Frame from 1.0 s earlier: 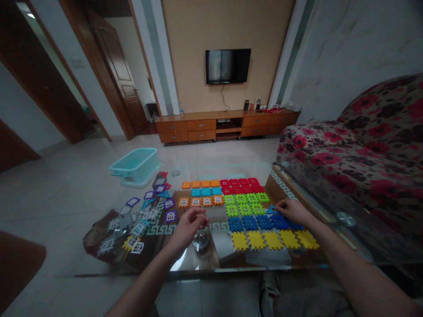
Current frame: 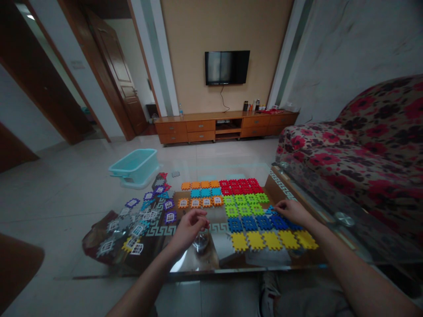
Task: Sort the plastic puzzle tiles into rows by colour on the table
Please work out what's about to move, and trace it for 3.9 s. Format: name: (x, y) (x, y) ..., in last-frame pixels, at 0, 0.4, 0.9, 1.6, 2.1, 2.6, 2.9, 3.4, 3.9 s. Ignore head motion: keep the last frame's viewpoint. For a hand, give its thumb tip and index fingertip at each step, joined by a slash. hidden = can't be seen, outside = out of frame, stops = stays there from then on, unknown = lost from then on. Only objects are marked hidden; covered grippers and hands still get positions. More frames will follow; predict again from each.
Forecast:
left hand: (207, 218)/(206, 215) (208, 218)/(206, 215) (208, 220)/(207, 217) (173, 208)/(171, 203) (172, 203)/(172, 198) (173, 204)/(171, 200) (171, 206)/(169, 201) (171, 210)/(165, 205) (170, 226)/(168, 218)
right hand: (274, 207)/(276, 212) (274, 206)/(277, 212) (265, 200)/(265, 201) (220, 225)/(219, 222) (203, 229)/(205, 228) (204, 228)/(205, 227) (205, 228)/(206, 227) (208, 225)/(209, 226) (211, 226)/(212, 226)

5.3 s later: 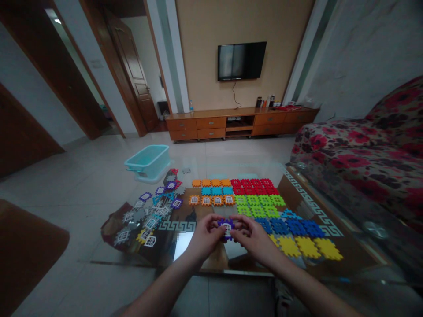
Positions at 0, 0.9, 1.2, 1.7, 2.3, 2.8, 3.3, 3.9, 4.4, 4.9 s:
purple tile with white window: (176, 203) (176, 203) (176, 203) (183, 210) (191, 217) (218, 227) hidden hidden hidden hidden
left hand: (229, 227)/(224, 221) (194, 217)/(187, 206) (188, 218)/(182, 209) (181, 220)/(183, 217) (191, 217)/(193, 215) (217, 224)/(220, 218) (222, 225)/(227, 219) (221, 223)/(223, 220) (222, 226)/(227, 222) (226, 234)/(226, 217)
right hand: (230, 232)/(228, 220) (233, 239)/(231, 221) (233, 239)/(231, 221) (233, 238)/(231, 221) (233, 241)/(230, 222) (229, 239)/(227, 217) (229, 237)/(227, 217) (230, 236)/(228, 215) (230, 238)/(227, 217) (234, 237)/(230, 219)

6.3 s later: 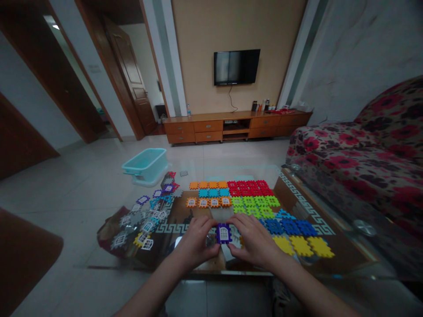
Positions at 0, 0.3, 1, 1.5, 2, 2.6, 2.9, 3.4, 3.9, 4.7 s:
purple tile with white window: (224, 233) (224, 234) (222, 233) (227, 216) stops
left hand: (217, 246)/(220, 229) (218, 247)/(221, 229) (216, 245)/(218, 229) (213, 242)/(215, 219) (212, 245)/(215, 222) (211, 245)/(215, 224) (211, 246)/(215, 225) (211, 248)/(215, 228) stops
right hand: (233, 244)/(226, 227) (233, 245)/(227, 228) (229, 243)/(225, 227) (233, 224)/(232, 211) (230, 221)/(230, 209) stops

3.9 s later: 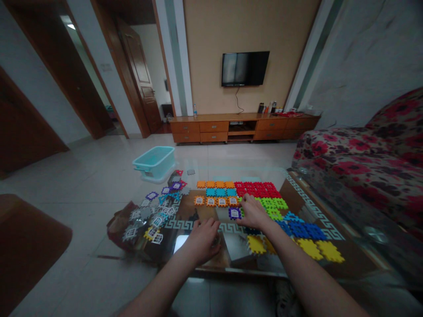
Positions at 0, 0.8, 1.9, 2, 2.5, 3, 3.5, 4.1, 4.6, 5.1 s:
purple tile with white window: (176, 186) (176, 186) (176, 186) (177, 186) (177, 185) (184, 182) (219, 191) (234, 199) stops
left hand: (219, 246)/(222, 228) (219, 247)/(222, 228) (179, 199)/(178, 194) (180, 196)/(179, 192) (184, 192)/(181, 186) (188, 193)/(188, 182) (213, 210)/(226, 197) (206, 207)/(214, 192) (175, 198)/(170, 191) (176, 198)/(171, 192)
right hand: (238, 219)/(240, 207) (239, 220)/(240, 207) (237, 218)/(236, 212) (237, 217)/(235, 211) (236, 218)/(233, 211) (235, 215)/(234, 209) (233, 200)/(231, 198) stops

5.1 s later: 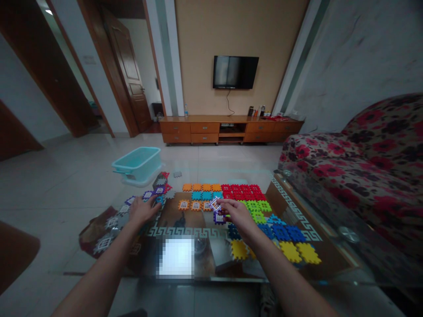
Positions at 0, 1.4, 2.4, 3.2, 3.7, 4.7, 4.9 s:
purple tile with white window: (216, 203) (219, 205) (219, 214) (215, 218) stops
purple tile with white window: (147, 195) (172, 208) (208, 217) hidden hidden hidden hidden
left hand: (160, 202)/(155, 196) (178, 209)/(173, 202) (206, 218)/(204, 214) (210, 220)/(212, 214) (210, 220)/(209, 216) (210, 221)/(211, 218) (208, 218)/(210, 216)
right hand: (220, 204)/(216, 203) (221, 206)/(220, 201) (220, 215)/(217, 205) (217, 217)/(214, 207) (217, 231)/(214, 207) stops

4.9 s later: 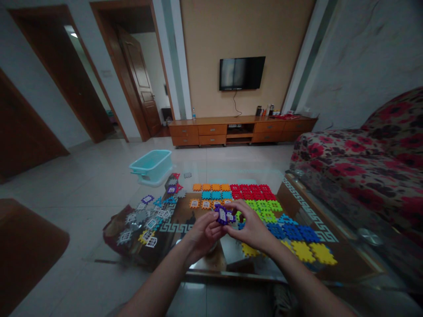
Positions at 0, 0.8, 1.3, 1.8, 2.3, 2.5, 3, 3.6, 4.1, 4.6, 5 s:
left hand: (218, 214)/(220, 213) (216, 212)/(224, 213) (223, 217)/(224, 221) (224, 217)/(226, 224) (226, 218)/(227, 225) (227, 218)/(228, 224) (220, 224)/(219, 226) (217, 223)/(218, 225) (215, 223)/(216, 227) stops
right hand: (229, 226)/(224, 207) (232, 222)/(228, 206) (232, 222)/(228, 204) (233, 205)/(230, 207) stops

